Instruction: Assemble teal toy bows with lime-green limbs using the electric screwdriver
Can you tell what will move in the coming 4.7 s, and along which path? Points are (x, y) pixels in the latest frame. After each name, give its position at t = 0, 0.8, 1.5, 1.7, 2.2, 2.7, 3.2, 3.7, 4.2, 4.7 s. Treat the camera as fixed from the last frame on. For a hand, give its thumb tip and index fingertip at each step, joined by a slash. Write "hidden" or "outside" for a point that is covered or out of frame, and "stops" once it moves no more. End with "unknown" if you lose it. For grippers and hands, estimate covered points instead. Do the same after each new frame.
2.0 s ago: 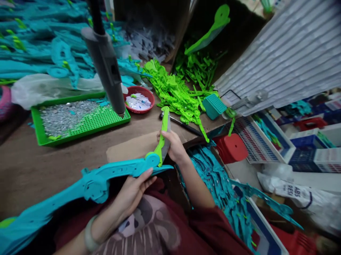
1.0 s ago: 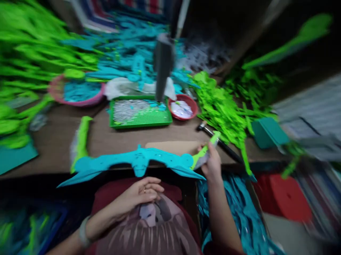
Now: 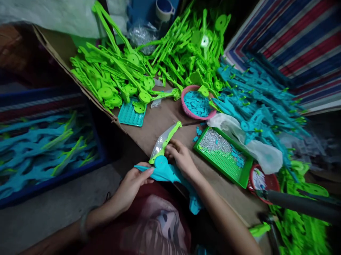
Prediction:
assembled teal bow with lime-green limbs: (195, 197) (203, 194) (200, 185) (198, 184) (199, 185) (198, 187) (200, 187) (200, 185) (198, 185) (219, 177)
left hand: (153, 167)/(153, 169) (173, 199)/(176, 187) (212, 199)/(208, 185) (209, 197)/(210, 185) (207, 197)/(211, 186) (207, 206)/(211, 188) (215, 205)/(214, 188) (207, 200)/(213, 190) (191, 202)/(210, 196) (230, 199)/(225, 179)
right hand: (166, 146)/(164, 141) (261, 202)/(257, 204) (288, 248)/(285, 247) (276, 249)/(274, 244) (258, 184)/(258, 177) (257, 177)/(256, 180) (265, 226)/(257, 221) (223, 219)/(215, 213) (220, 216)/(214, 211) (273, 248)/(271, 235)

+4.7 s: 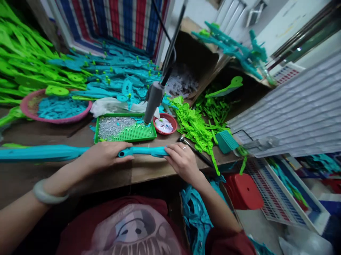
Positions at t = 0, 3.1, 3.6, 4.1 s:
right hand: (165, 157)/(164, 151) (187, 204)/(187, 199) (216, 221)/(222, 221) (234, 244)/(240, 239)

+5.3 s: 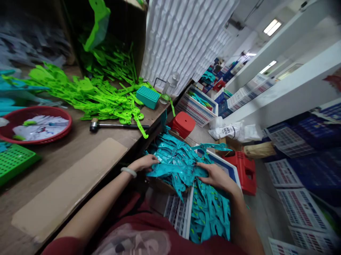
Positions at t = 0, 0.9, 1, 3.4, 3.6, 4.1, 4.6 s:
teal bow body half-shell: (178, 174) (182, 180) (181, 187) hidden (13, 212) (48, 196) (48, 196)
right hand: (199, 178)/(193, 165) (195, 184)/(188, 171) (194, 190)/(184, 174) unknown

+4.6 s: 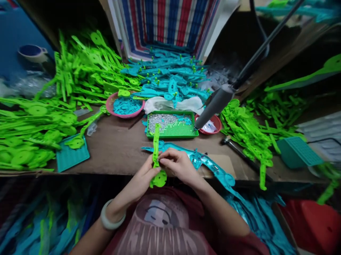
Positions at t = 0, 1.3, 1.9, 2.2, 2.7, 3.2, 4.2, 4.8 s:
teal bow body half-shell: (196, 159) (197, 159) (201, 168) stops
lime-green limb half: (156, 156) (147, 151) (152, 150) (163, 163) (162, 150) (163, 149) (159, 152) (162, 156)
left hand: (160, 164)/(162, 152) (149, 156)/(152, 162) (150, 165)/(156, 156) (162, 170)/(166, 158) (162, 157)/(168, 148) (159, 159)/(162, 144) (158, 160)/(162, 148) (160, 162)/(166, 154)
right hand: (160, 160)/(161, 160) (186, 154)/(186, 155) (178, 163)/(170, 160) (171, 152)/(165, 154) (168, 151)/(168, 153) (165, 152)/(164, 152) (164, 155)/(161, 155) (166, 158)/(163, 158)

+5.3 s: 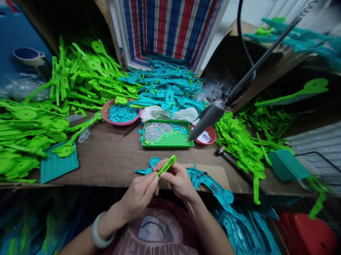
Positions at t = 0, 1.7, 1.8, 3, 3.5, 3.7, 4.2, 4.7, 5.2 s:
teal bow body half-shell: (195, 177) (202, 176) (202, 177) (200, 171) (196, 169) (196, 168) (194, 172) stops
lime-green limb half: (161, 171) hidden (137, 177) (138, 167) (139, 167) (143, 162) (139, 160) stops
right hand: (160, 175)/(158, 170) (203, 181)/(202, 168) (201, 170)/(199, 163) (172, 174)/(166, 170) (170, 172)/(166, 167) (155, 181)/(154, 158) (148, 179)/(146, 177) (154, 180)/(155, 181) (151, 181)/(152, 185)

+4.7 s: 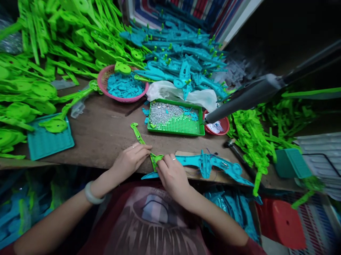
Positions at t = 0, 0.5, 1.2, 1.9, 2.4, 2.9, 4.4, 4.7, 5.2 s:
left hand: (148, 155)/(150, 155) (146, 157)/(151, 157) (148, 160)/(151, 160) (154, 158)/(155, 163) (155, 160)/(155, 163) (149, 156)/(152, 158) (168, 168)/(169, 166) (173, 168)/(174, 159) (175, 167)/(174, 168)
right hand: (159, 166)/(159, 168) (156, 168)/(157, 171) (161, 162)/(161, 165) (162, 167)/(162, 171) (168, 171)/(164, 171) (168, 159)/(167, 163) (174, 158)/(171, 161) (181, 161)/(176, 163) (184, 159)/(182, 161)

